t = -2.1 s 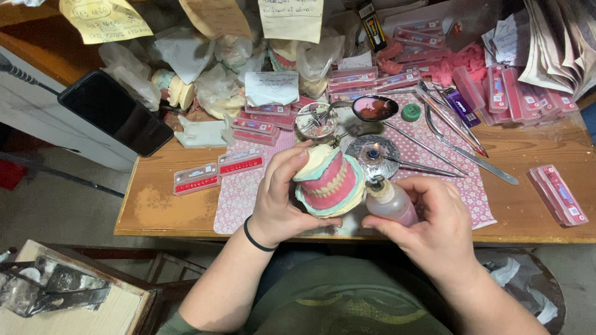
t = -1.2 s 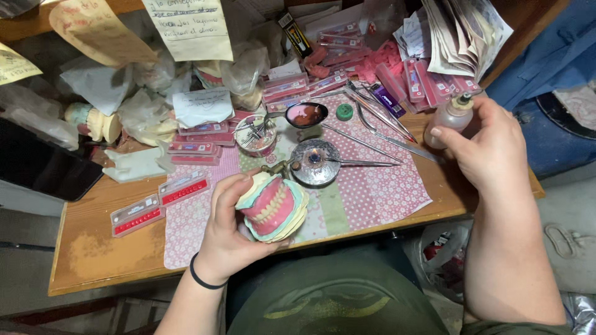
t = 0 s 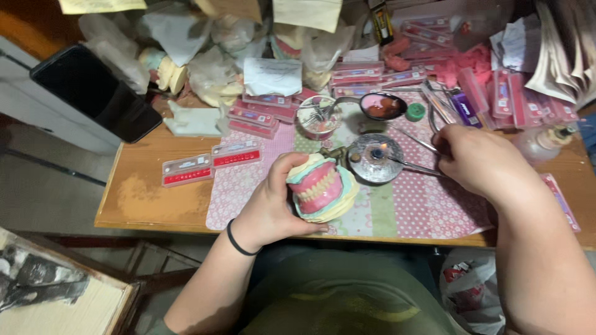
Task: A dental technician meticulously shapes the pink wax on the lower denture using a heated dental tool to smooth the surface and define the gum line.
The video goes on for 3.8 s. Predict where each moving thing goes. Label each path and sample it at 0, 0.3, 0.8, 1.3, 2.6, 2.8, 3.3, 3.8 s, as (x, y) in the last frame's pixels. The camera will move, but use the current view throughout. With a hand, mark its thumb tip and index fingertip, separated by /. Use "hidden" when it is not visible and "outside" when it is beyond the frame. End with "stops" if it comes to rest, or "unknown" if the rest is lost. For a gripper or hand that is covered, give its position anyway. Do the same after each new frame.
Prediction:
double-ended metal wax spatula: (440, 153) (490, 155) (421, 192) (418, 192) (415, 189) (413, 190) (416, 190) (414, 202)
right hand: (448, 163)/(442, 146) (467, 158)/(469, 153) (374, 185)/(388, 184) (371, 187)/(381, 186) (375, 185)/(386, 184) (373, 188)/(385, 187) (379, 192)/(394, 188) (369, 198)/(388, 198)

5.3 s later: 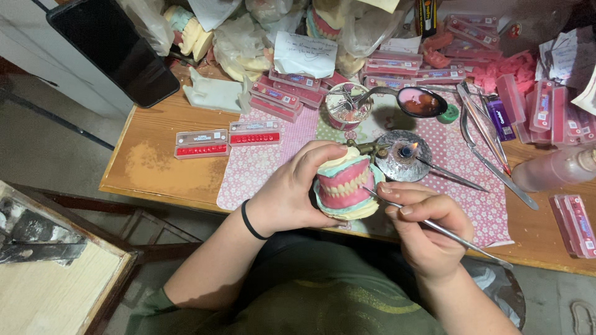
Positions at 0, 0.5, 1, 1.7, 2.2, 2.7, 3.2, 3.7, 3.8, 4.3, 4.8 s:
denture model with pink wax on plaster casts: (346, 183) (341, 180) (340, 179) (337, 179) (336, 177) (347, 172) (352, 167) (351, 166) (352, 167) (357, 169) (360, 170)
double-ended metal wax spatula: (438, 228) (439, 220) (428, 220) (426, 221) (432, 208) (535, 121) (541, 83) (537, 96) (542, 150) (457, 211) (450, 211)
left hand: (347, 224)/(342, 152) (341, 219)/(335, 146) (342, 218)/(333, 147) (343, 217)/(335, 144) (342, 214)/(334, 142) (356, 222)/(336, 140) (361, 214)/(341, 133) (359, 215)/(341, 132) (360, 214)/(341, 133) (364, 217)/(346, 136) (368, 217)/(351, 135)
right hand: (393, 213)/(405, 217) (398, 211)/(416, 213) (390, 211)/(408, 214) (387, 212)/(403, 215) (400, 205)/(416, 205) (485, 115)/(519, 106) (480, 95)/(494, 95) (495, 89)/(524, 87) (493, 116)/(518, 115) (409, 196)/(426, 197) (403, 196)/(420, 198)

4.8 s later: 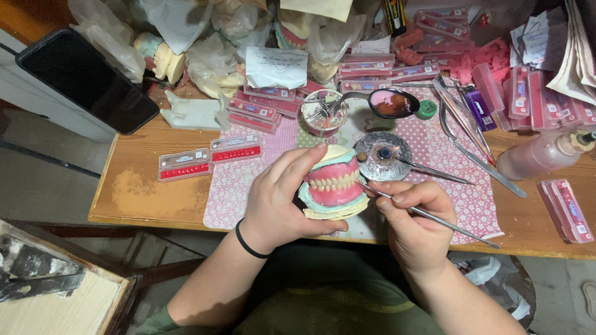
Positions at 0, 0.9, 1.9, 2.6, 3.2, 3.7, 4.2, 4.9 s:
double-ended metal wax spatula: (428, 215) (429, 219) (431, 211) (427, 227) (426, 219) (429, 222) (422, 223) (416, 233)
right hand: (382, 203)/(398, 204) (387, 206)/(403, 208) (392, 205)/(408, 202) (380, 208)/(400, 213) (386, 206)/(406, 208) (384, 206)/(404, 208) (380, 210)/(400, 213) (370, 210)/(386, 217)

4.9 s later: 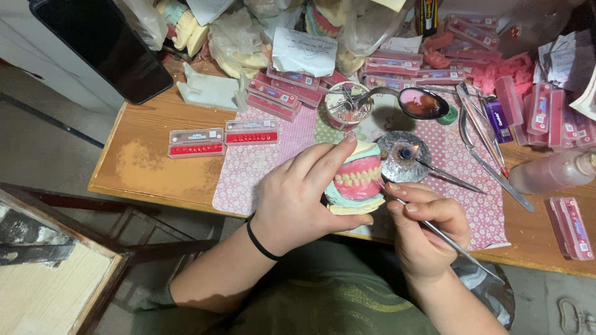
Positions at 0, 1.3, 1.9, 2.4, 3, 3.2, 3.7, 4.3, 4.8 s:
double-ended metal wax spatula: (441, 234) (540, 113) (548, 85) (460, 226) (453, 239) (459, 233) (453, 238) (452, 241) (447, 248)
left hand: (376, 220)/(352, 142) (345, 223)/(355, 138) (360, 233)/(354, 146) (363, 231)/(350, 144) stops
right hand: (394, 207)/(411, 215) (472, 109)/(498, 107) (474, 88)/(495, 90) (413, 202)/(431, 205) (399, 206)/(418, 216) (403, 204)/(426, 214) (400, 205)/(420, 214) (396, 210)/(415, 216) (390, 206)/(406, 217)

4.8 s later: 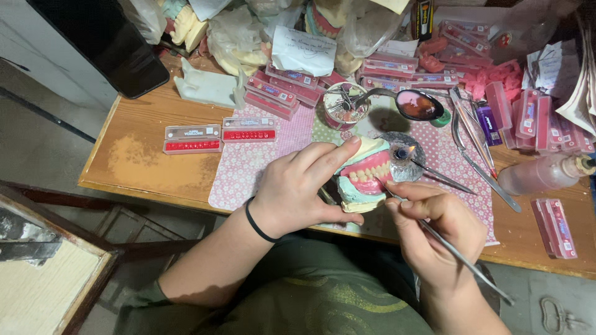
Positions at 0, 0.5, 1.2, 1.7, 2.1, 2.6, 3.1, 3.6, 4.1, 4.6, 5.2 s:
double-ended metal wax spatula: (447, 245) (457, 232) (445, 245) (452, 240) (457, 235) (452, 242) (534, 177) (523, 100) (533, 95) (470, 225) (453, 243)
left hand: (365, 226)/(354, 143) (365, 227)/(354, 146) (367, 227)/(356, 145) (369, 228)/(358, 144) (368, 227)/(357, 146) (369, 228)/(358, 145) (363, 228)/(356, 145) (360, 225)/(354, 145) (359, 222)/(349, 151) (364, 220)/(353, 151) (364, 216)/(357, 158)
right hand: (391, 204)/(407, 214) (400, 203)/(419, 211) (391, 209)/(405, 215) (393, 206)/(407, 216) (399, 204)/(418, 211) (393, 206)/(409, 217) (472, 152)/(502, 159) (459, 97)/(486, 104) (472, 88)/(501, 95) (413, 204)/(433, 203) (400, 215)/(418, 219)

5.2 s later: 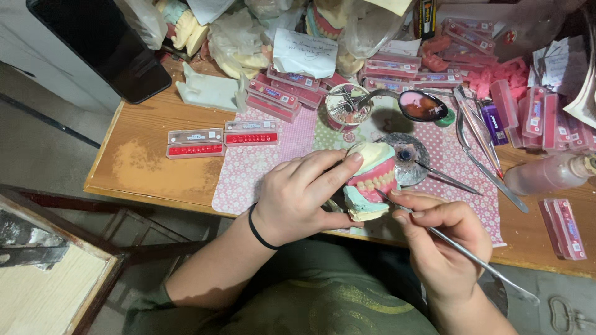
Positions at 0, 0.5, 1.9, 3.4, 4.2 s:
double-ended metal wax spatula: (456, 246) (451, 252) (446, 262) (510, 203) (546, 88)
left hand: (365, 219)/(357, 160) (365, 223)/(357, 159) (363, 221)/(357, 164) (362, 221)/(349, 155) (356, 223)/(346, 150)
right hand: (401, 217)/(420, 222) (393, 219)/(412, 227) (385, 219)/(401, 233) (441, 173)/(468, 177) (474, 100)/(500, 98)

